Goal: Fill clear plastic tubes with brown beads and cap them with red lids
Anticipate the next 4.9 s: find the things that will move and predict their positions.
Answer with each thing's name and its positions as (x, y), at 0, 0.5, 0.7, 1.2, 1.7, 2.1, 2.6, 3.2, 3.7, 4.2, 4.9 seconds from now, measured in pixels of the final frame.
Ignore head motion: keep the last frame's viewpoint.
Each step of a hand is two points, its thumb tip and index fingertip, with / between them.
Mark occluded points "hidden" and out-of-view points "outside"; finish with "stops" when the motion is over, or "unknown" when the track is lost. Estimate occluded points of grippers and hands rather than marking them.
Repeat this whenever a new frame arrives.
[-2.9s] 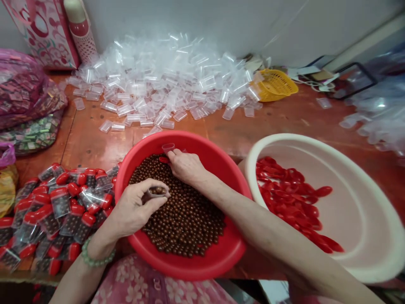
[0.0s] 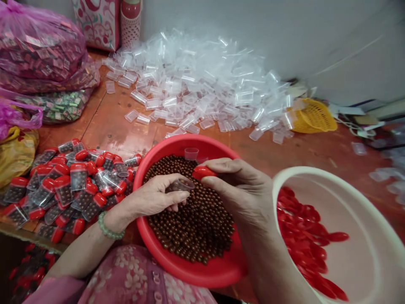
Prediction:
clear plastic tube of brown beads: (181, 186) (178, 183) (179, 181) (178, 185) (178, 185) (178, 186) (175, 182) (173, 182) (172, 182) (185, 171) (176, 177)
red plastic lid: (203, 172) (191, 173) (205, 173) (197, 177) (191, 173) (188, 175) (183, 173) (179, 167) (177, 169) (195, 157) (180, 160)
left hand: (192, 196)/(192, 192) (191, 193)/(185, 195) (190, 191)/(185, 193) (188, 192)/(187, 193) (187, 196)/(189, 193) (187, 195)/(184, 198) (191, 189)/(185, 194) (172, 164)/(181, 190) (171, 161)/(184, 190) (160, 149)/(184, 169) (173, 141)/(199, 176)
right hand: (199, 177)/(206, 170) (191, 178)/(194, 171) (203, 176)/(209, 170) (196, 183)/(198, 178) (193, 177)/(195, 169) (188, 181)/(193, 175) (179, 185)/(186, 170) (160, 188)/(178, 162) (160, 190)/(177, 164) (167, 179)/(197, 153) (162, 189)/(177, 150)

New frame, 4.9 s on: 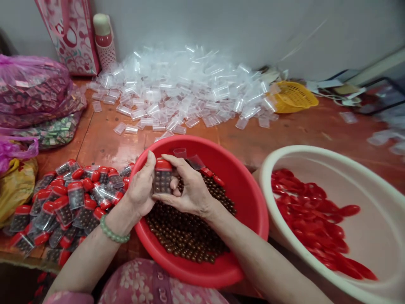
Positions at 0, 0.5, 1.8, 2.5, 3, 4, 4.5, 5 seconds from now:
clear plastic tube of brown beads: (163, 181) (171, 191) hidden hidden hidden hidden hidden hidden
red plastic lid: (163, 165) (172, 175) hidden hidden hidden hidden hidden hidden
clear plastic tube: (196, 162) (196, 162) (177, 180) (171, 189) (165, 198) (167, 188) (170, 187) (169, 194)
red plastic lid: (212, 177) (212, 177) (212, 177) (212, 177) (212, 177) (212, 177) (198, 165) (191, 182)
left hand: (154, 148)/(183, 176) (167, 163)/(180, 189) (150, 183)/(152, 180) (148, 183)/(154, 180) (146, 186)/(154, 179) (177, 193)/(178, 184) (185, 199)/(183, 189) (182, 204)/(180, 198)
right hand: (153, 194)/(159, 156) (160, 204)/(166, 171) (176, 187)/(175, 182) (174, 204)/(169, 206) (165, 211)/(154, 194) (191, 186)/(183, 185) (197, 169)/(193, 167) (189, 186)/(185, 176)

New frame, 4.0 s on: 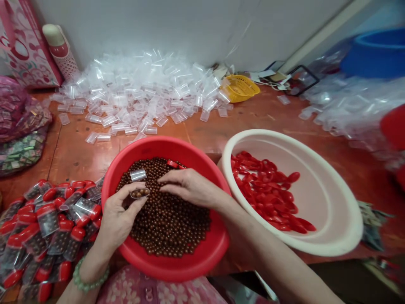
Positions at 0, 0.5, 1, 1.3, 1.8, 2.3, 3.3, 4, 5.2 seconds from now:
clear plastic tube: (139, 195) (135, 198) (136, 206) (134, 208) (133, 204) (132, 201) (132, 194) (129, 191) (121, 196)
red plastic lid: (176, 165) (169, 166) (151, 188) (138, 195) (144, 189) (153, 184) (146, 182) (143, 181) (136, 176)
left hand: (147, 199)/(148, 190) (152, 204)/(151, 195) (151, 209)/(151, 203) (151, 211)/(154, 201) (151, 207)/(153, 201) (150, 205)/(151, 199) (148, 196)/(150, 188) (146, 196)/(148, 190) (133, 206)/(141, 189)
right hand: (161, 188)/(156, 188) (169, 169)/(165, 167) (152, 192)/(148, 183) (145, 199)/(134, 190) (151, 194)/(141, 188) (160, 190)/(153, 183) (153, 188)/(150, 181) (150, 188)/(147, 180) (142, 179)/(141, 172)

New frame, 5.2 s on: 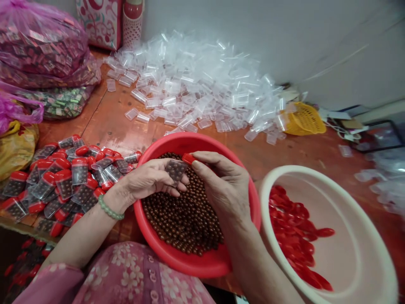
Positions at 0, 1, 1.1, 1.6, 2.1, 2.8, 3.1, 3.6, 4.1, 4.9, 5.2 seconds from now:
clear plastic tube: (175, 171) (176, 169) (175, 169) (170, 168) (168, 180) (171, 177) (168, 175) (167, 178) (168, 192) hidden hidden
red plastic lid: (189, 159) (181, 159) (179, 159) (175, 162) (171, 165) (181, 166) (174, 162) (173, 166) (169, 180) hidden hidden
left hand: (176, 185)/(186, 173) (184, 179)/(186, 175) (185, 176)/(185, 174) (186, 171)/(181, 175) (184, 165)/(183, 177) (177, 150)/(180, 181) (171, 147)/(178, 179) (171, 148)/(178, 178) (168, 170)/(173, 184) (88, 170)/(82, 161) (116, 169)/(116, 159)
right hand: (193, 164)/(194, 157) (185, 162)/(184, 156) (185, 163)/(183, 157) (180, 170)/(178, 162) (171, 183)/(173, 170) (171, 181)/(177, 159) (156, 181)/(171, 152) (159, 180)/(167, 157) (157, 194)/(164, 169) (167, 169)/(163, 161) (166, 175)/(162, 165)

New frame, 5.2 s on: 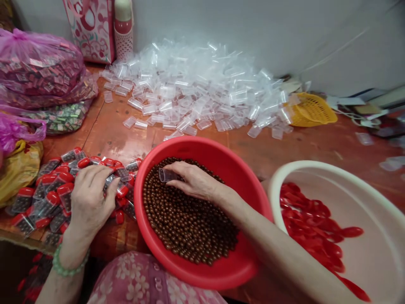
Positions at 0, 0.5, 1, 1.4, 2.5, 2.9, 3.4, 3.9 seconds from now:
clear plastic tube: (167, 175) (182, 179) (173, 188) (164, 199) (189, 196) (193, 191) (189, 194) (184, 199)
left hand: (115, 180)/(114, 171) (115, 192)/(119, 188) (74, 202)/(86, 201) (104, 256)/(105, 253) (196, 205)/(187, 171) (206, 202)/(208, 191) (202, 206)/(197, 205) (200, 210)/(200, 205)
right hand: (167, 182)/(162, 172) (189, 180)/(186, 182) (166, 210)/(166, 207) (164, 208)/(156, 195) (195, 210)/(177, 190) (208, 198)/(206, 187) (206, 211)/(215, 205) (184, 212)/(190, 200)

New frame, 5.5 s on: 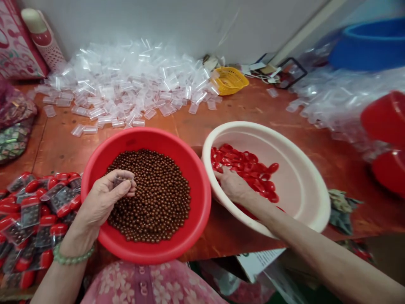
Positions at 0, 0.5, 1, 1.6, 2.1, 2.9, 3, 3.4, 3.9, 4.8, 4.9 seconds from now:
clear plastic tube: (123, 182) (125, 176) (157, 156) (170, 208) (141, 197) (122, 196) (119, 196) (112, 196) (105, 195) (103, 187) (102, 187)
handful of red plastic lids: hidden (262, 150) (224, 137) (172, 154) (158, 167) (140, 184) stops
red plastic lid: hidden hidden hidden hidden hidden (138, 171) (131, 175) (122, 182) (114, 188) (105, 177) (99, 180)
left hand: (132, 181)/(133, 177) (136, 180)/(136, 174) (168, 161)/(166, 161) (177, 224)/(172, 226) (147, 206)/(153, 206) (131, 204)/(134, 192) (130, 204)/(132, 191) (123, 195)/(127, 189) (117, 192)/(122, 191) (114, 184)/(116, 184) (115, 184)/(117, 183)

